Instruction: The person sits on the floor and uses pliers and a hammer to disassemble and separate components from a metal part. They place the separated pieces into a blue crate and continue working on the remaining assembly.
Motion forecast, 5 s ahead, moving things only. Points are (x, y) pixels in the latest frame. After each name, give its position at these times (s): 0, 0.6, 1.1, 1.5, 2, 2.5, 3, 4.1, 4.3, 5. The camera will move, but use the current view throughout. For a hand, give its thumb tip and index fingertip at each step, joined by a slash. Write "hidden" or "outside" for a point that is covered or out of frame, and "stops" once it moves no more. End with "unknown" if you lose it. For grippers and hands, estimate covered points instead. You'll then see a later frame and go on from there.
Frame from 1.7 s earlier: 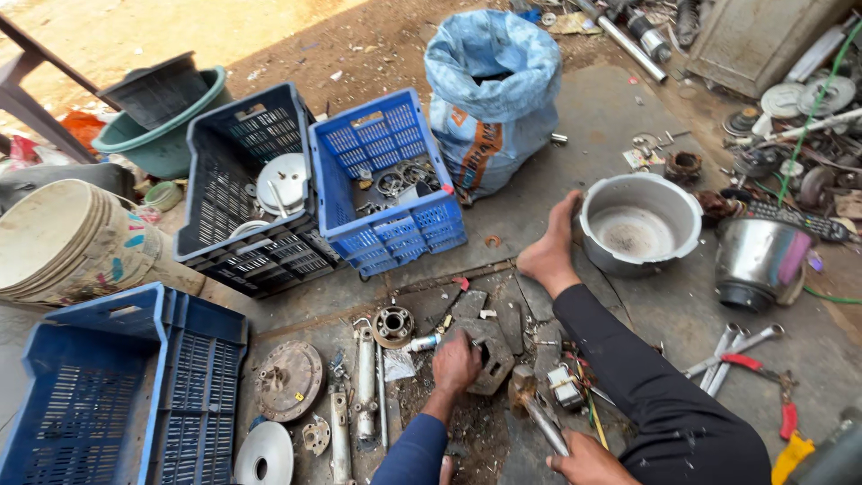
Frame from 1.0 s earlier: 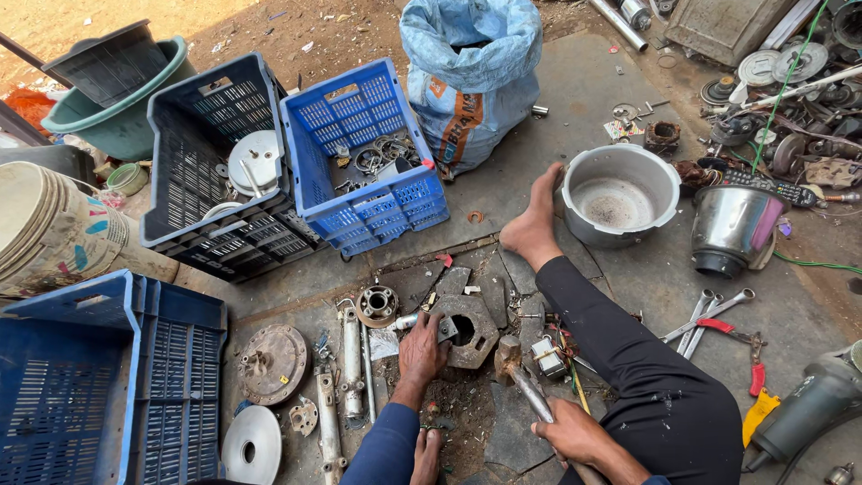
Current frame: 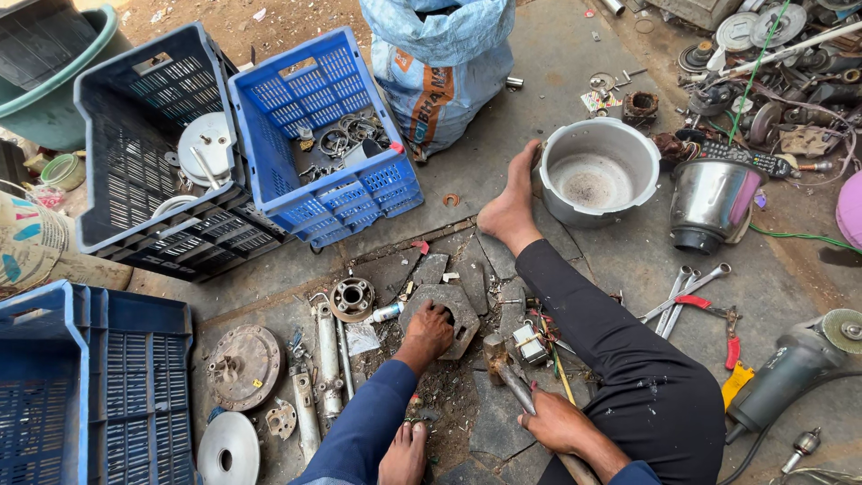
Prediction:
metal-handled hammer: (516, 387) (515, 388) (518, 383) (509, 381) (507, 366) (505, 359) (511, 366) stops
hexagonal iron block with hole: (440, 319) (440, 319) (440, 319) (440, 319) (440, 319) (440, 319) (435, 315) (411, 307) (410, 307) (420, 307)
left hand: (448, 334)/(440, 333) (447, 334)/(440, 338) (439, 325)/(437, 325) (456, 375)/(454, 379) (461, 380)/(458, 373) (467, 357)/(447, 327) (466, 338)/(450, 321) (435, 341)/(404, 314) (437, 340)/(405, 312) (448, 332)/(433, 318)
right hand: (496, 198)/(535, 143) (495, 199)/(535, 145) (494, 199)/(536, 146) (494, 197)/(535, 145) (495, 200)/(534, 146) (493, 196)/(533, 144) (487, 183)/(536, 144) (464, 290)/(446, 268) (465, 289)/(451, 268) (473, 276)/(471, 254)

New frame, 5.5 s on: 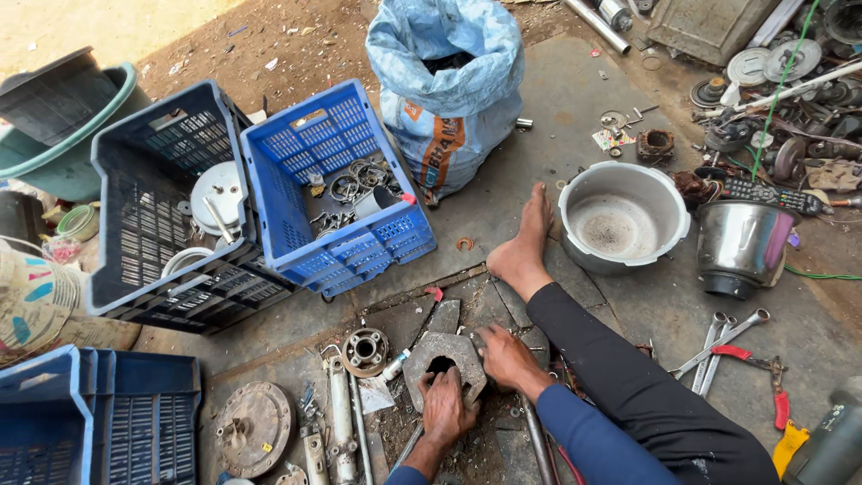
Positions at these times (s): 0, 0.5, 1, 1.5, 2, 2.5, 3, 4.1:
small square metal plate: outside outside outside outside outside outside (475, 382) (468, 345)
left hand: (472, 407)/(458, 381) (475, 424)/(459, 380) (468, 419)/(449, 379) (532, 387)/(515, 352) (445, 439)/(432, 424) outside/(527, 483) (481, 404)/(465, 380) (463, 356)/(461, 357)
right hand: (486, 351)/(480, 330) (461, 327)/(454, 318) (460, 336)/(448, 315) (435, 262)/(473, 214) (543, 389)/(540, 364) (544, 414)/(551, 398) (531, 446)/(555, 436) (518, 433)/(546, 418)

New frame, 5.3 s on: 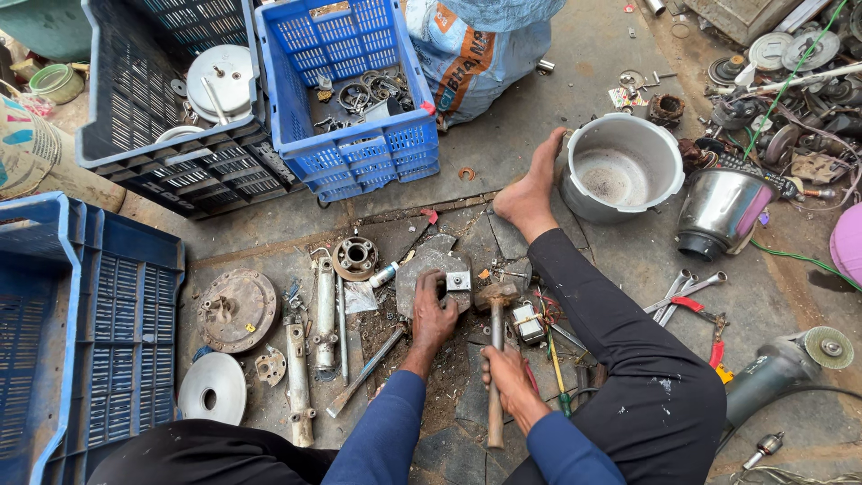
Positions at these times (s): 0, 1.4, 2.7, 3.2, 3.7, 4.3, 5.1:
metal-handled hammer: (497, 337) (464, 303) (557, 239) (525, 265) (542, 234) (675, 228) (655, 220)
left hand: (451, 299)/(444, 276) (381, 303)/(379, 293) (461, 295)/(446, 270) (387, 300)/(371, 289) (423, 304)/(406, 290) (427, 296)/(405, 276) (402, 315)/(393, 305)
right hand: (485, 350)/(486, 354) (475, 325)/(487, 335) (549, 284)/(541, 293) (508, 305)/(512, 313) (537, 279)/(533, 291) (606, 313)/(582, 287) (587, 291)/(569, 276)

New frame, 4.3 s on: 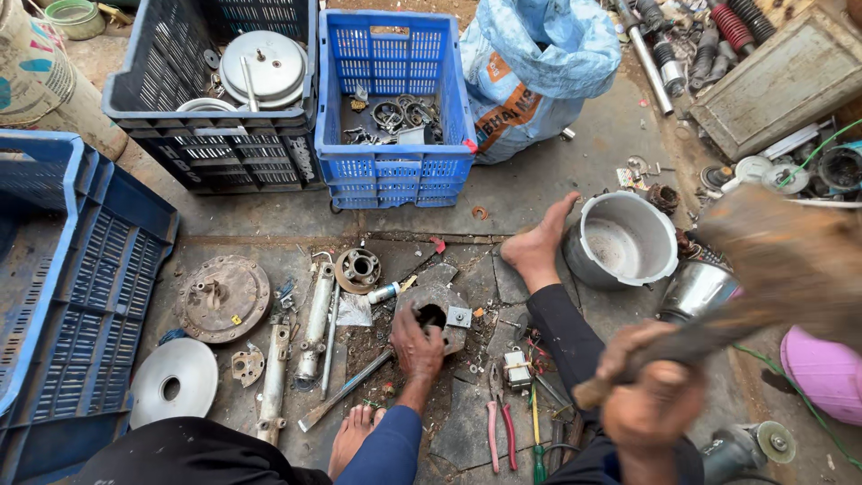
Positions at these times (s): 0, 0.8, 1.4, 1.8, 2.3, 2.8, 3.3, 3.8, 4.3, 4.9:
metal-handled hammer: (721, 321) (696, 308) (521, 347) (529, 351) (526, 349) (573, 346) (597, 368) stops
small square metal plate: (459, 317) (459, 317) (454, 356) (458, 349) (457, 324) stops
long steel chisel: (346, 389) (346, 389) (346, 389) (346, 389) (346, 389) (346, 389) (352, 396) (385, 314) (479, 299) (489, 303)
left hand: (428, 327)/(411, 302) (398, 340)/(391, 328) (452, 360)/(426, 333) (462, 363)/(448, 330) (460, 340)/(455, 308) (428, 356)/(423, 328) (359, 392)/(349, 380) (380, 330)/(378, 323) (479, 302)/(480, 287) (490, 311)/(484, 302)
right hand: (654, 386)/(619, 355) (629, 361)/(602, 341) (520, 368)/(514, 389) (529, 372)/(519, 395) (526, 373)/(513, 393) (559, 374)/(563, 381) (578, 387)/(582, 389) (576, 386)/(576, 388) stops

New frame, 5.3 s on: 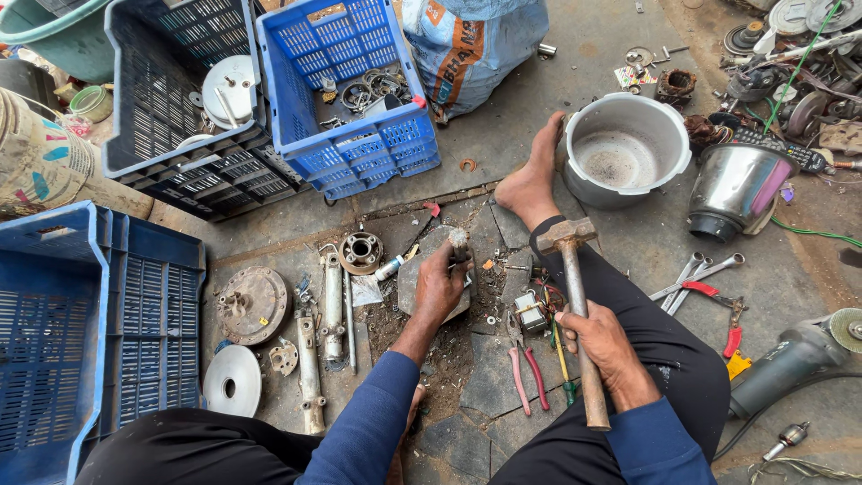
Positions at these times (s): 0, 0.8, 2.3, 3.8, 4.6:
metal-handled hammer: (575, 287) (526, 272) (502, 288) (484, 280) (486, 280)
long steel chisel: (457, 255) (458, 267) (442, 262) (443, 267) (433, 261)
left hand: (464, 262)/(462, 253) (457, 272)/(461, 258) (451, 263)/(452, 249) (453, 272)/(453, 254) (450, 263)/(445, 256)
right hand: (559, 315)/(560, 318) (542, 306)/(551, 305) (521, 318)/(528, 325) (511, 294)/(529, 294) (502, 315)/(517, 323)

